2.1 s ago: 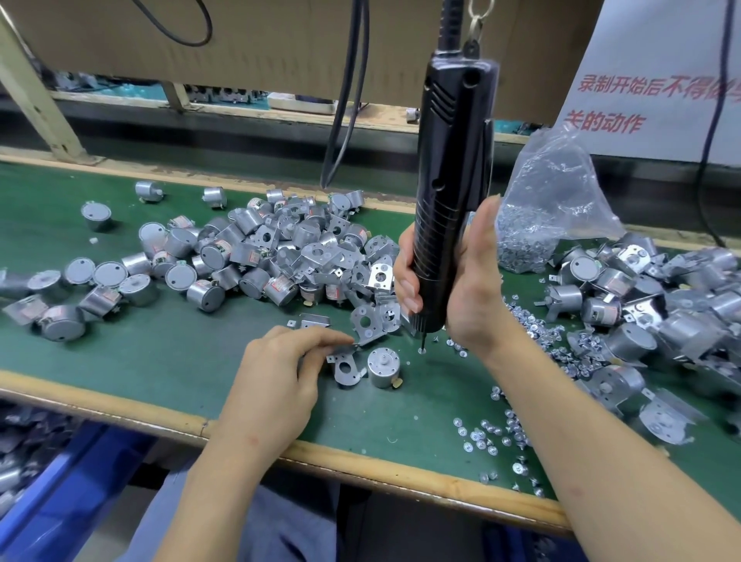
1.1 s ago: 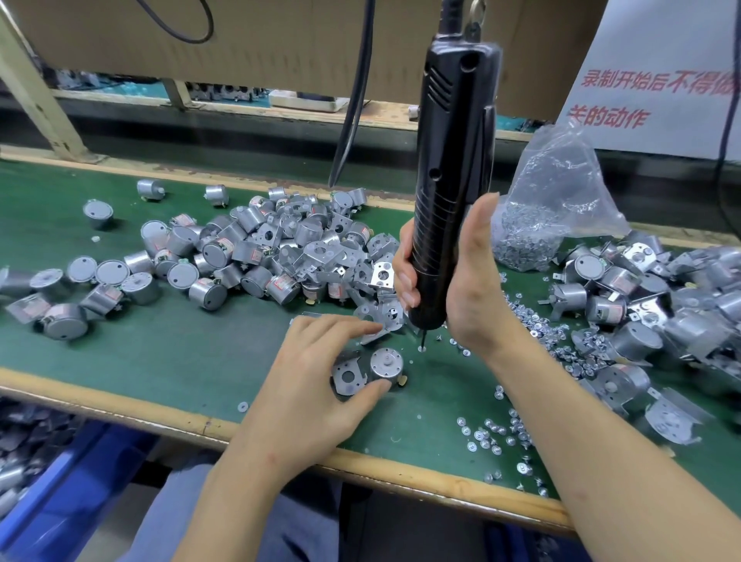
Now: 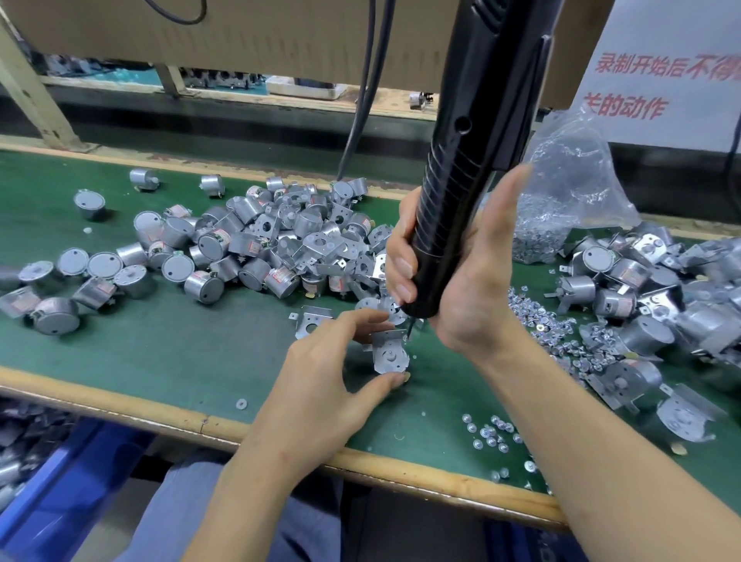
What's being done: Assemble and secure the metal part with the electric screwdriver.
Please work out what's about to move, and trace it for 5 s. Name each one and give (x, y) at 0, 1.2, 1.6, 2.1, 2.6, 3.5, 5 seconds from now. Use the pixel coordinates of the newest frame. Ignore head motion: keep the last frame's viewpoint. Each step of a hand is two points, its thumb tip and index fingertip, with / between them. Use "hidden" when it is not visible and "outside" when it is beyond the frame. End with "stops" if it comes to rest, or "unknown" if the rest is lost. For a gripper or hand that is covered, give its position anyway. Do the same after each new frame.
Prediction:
black electric screwdriver: (472, 145) (446, 161) (441, 161) (425, 163) (481, 129) (463, 175) (463, 165)
left hand: (405, 379)/(392, 320) (403, 379)/(391, 325) (403, 380)/(390, 324) (403, 381)/(390, 337) (410, 383)/(396, 335) (406, 382)/(393, 335) (405, 378)/(390, 356)
right hand: (510, 171)/(397, 235) (474, 185)/(379, 246) (467, 186)/(377, 250) (448, 182)/(373, 261) (520, 144)/(416, 229) (500, 174)/(422, 251) (493, 187)/(387, 276)

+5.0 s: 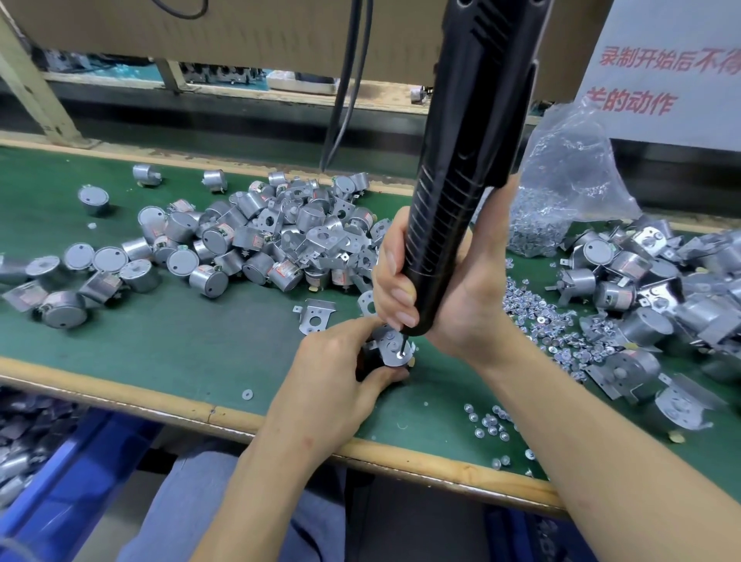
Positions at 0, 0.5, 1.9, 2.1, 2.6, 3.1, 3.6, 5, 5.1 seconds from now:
black electric screwdriver: (465, 156) (456, 164) (424, 174) (435, 170) (488, 125) (484, 141) (493, 130) (479, 170) (477, 171)
round silver motor: (393, 353) (394, 354) (393, 358) (394, 357) (415, 339) hidden hidden hidden hidden
metal mounting bracket: (394, 346) (395, 348) (395, 353) (396, 351) (413, 331) hidden hidden hidden hidden
round silver motor: (285, 275) (285, 275) (285, 275) (285, 275) (285, 275) (285, 275) (285, 275) (405, 351) (405, 353)
left hand: (408, 369)/(393, 347) (407, 367)/(396, 348) (407, 368)/(394, 363) (408, 367)/(399, 363) (435, 356)/(419, 315) unknown
right hand: (495, 178)/(391, 266) (481, 187)/(384, 276) (457, 191)/(376, 294) (461, 192)/(378, 291) (534, 136)/(426, 209) (522, 142)/(430, 217) (526, 159)/(431, 238) (518, 168)/(437, 243) (517, 170)/(437, 243)

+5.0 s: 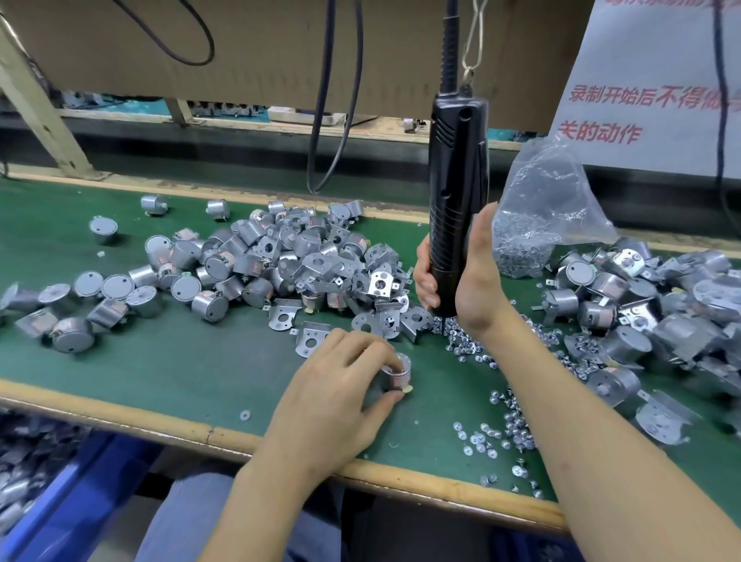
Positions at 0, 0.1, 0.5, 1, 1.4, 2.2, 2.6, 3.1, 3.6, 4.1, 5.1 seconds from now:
black electric screwdriver: (456, 203) (455, 204) (456, 199) (454, 202) (459, 196) (454, 186) (454, 186) (464, 170) (462, 188) (435, 200) (421, 215)
metal mounting bracket: (310, 340) (310, 340) (310, 340) (310, 340) (310, 340) (321, 343) (389, 347) (394, 363) (399, 370) (398, 374) (398, 378)
left hand: (397, 388)/(391, 366) (404, 393)/(391, 370) (409, 390)/(393, 365) (409, 389)/(397, 361) (349, 344)/(341, 325) (316, 335)/(321, 329) (403, 390)/(396, 330) (403, 383)/(402, 345) (408, 393)/(401, 351) (407, 388)/(401, 360) (407, 390)/(393, 377)
right hand: (489, 202)/(422, 268) (488, 204)/(423, 268) (488, 200)/(421, 269) (485, 202)/(421, 268) (494, 199)/(424, 265) (489, 195)/(414, 266) (488, 195)/(412, 267) (498, 191)/(415, 265) (498, 194)/(406, 294) (469, 216)/(385, 306) (444, 225)/(379, 327)

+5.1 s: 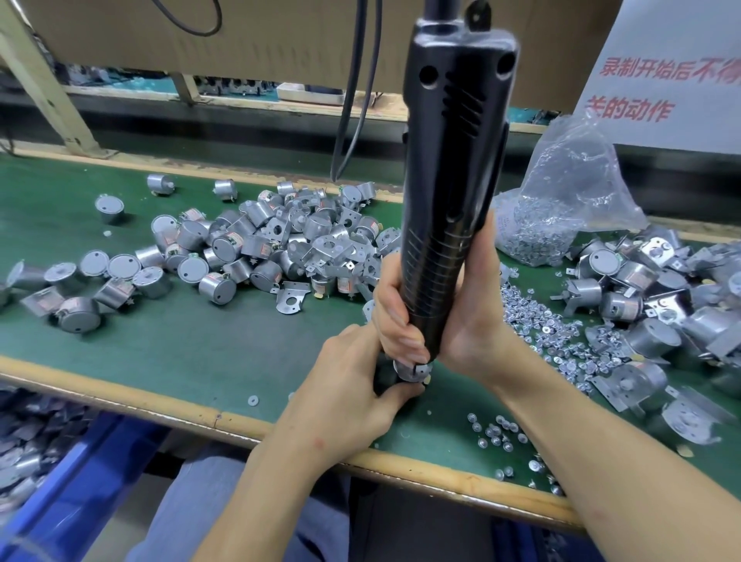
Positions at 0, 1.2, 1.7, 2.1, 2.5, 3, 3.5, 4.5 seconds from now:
black electric screwdriver: (448, 191) (489, 176) (489, 179) (483, 180) (482, 183) (475, 183) (460, 187) (468, 160)
left hand: (420, 379)/(407, 366) (415, 368)/(416, 340) (427, 390)/(416, 334) (419, 385)/(414, 338) (421, 383)/(416, 341) (423, 384)/(417, 336) (428, 382)/(426, 332) (426, 386)/(410, 347)
right hand: (475, 201)/(397, 313) (530, 177)/(448, 265) (527, 180)/(449, 268) (520, 184)/(444, 270) (517, 185)/(442, 270) (512, 185)/(435, 269) (497, 189)/(419, 269) (508, 184)/(410, 270)

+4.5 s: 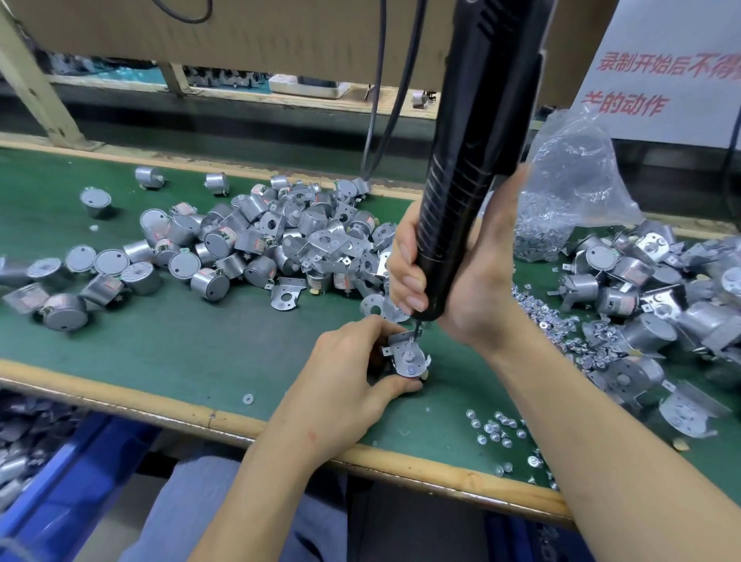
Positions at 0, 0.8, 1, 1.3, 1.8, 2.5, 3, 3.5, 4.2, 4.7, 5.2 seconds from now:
black electric screwdriver: (472, 151) (457, 157) (446, 158) (438, 158) (432, 164) (502, 119) (499, 129) (496, 138) (500, 154) (496, 160) (499, 166)
round silver motor: (408, 363) (409, 364) (409, 363) (409, 363) (408, 363) (410, 362) outside hidden hidden hidden hidden
metal mounting bracket: (406, 353) (408, 354) (406, 354) (408, 354) (407, 355) (409, 352) outside hidden hidden hidden hidden
round silver motor: (210, 284) (210, 284) (210, 284) (210, 284) (210, 284) (210, 284) (210, 284) (210, 284) (230, 270) (410, 351) (407, 356)
left hand: (425, 383)/(408, 343) (423, 384)/(403, 343) (424, 383)/(404, 344) (425, 383)/(403, 344) (422, 379)/(406, 350) (423, 377)/(410, 340) outside (480, 265)/(486, 277) (240, 268)/(223, 267) (416, 372)/(417, 350) (419, 374)/(410, 334)
right hand: (513, 176)/(411, 265) (495, 181)/(396, 268) (486, 181)/(392, 273) (472, 180)/(389, 275) (466, 178)/(386, 273) (542, 152)/(427, 229) unknown

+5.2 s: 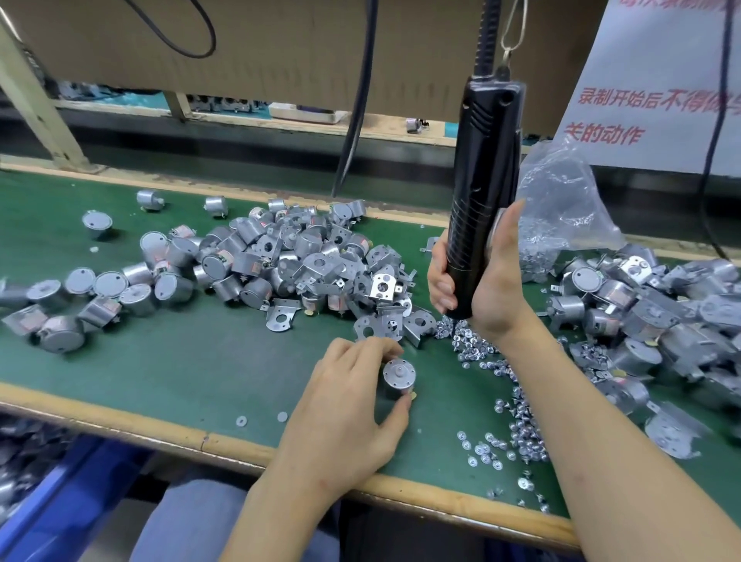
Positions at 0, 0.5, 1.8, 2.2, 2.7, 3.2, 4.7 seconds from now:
black electric screwdriver: (482, 197) (472, 203) (466, 204) (471, 195) (464, 192) (458, 196) (453, 201)
metal mounting bracket: (368, 328) (368, 328) (368, 328) (372, 333) (356, 344) hidden (329, 382)
left hand: (410, 395)/(401, 355) (409, 393)/(398, 350) (408, 395)/(401, 352) (374, 357)/(367, 323) (368, 355)/(358, 330) (405, 393)/(391, 362) (345, 383)/(355, 365)
right hand: (515, 202)/(438, 270) (505, 207)/(434, 277) (496, 208)/(425, 276) (502, 203)/(426, 272) (496, 201)/(419, 278) (489, 205)/(413, 282) (483, 213)/(408, 282)

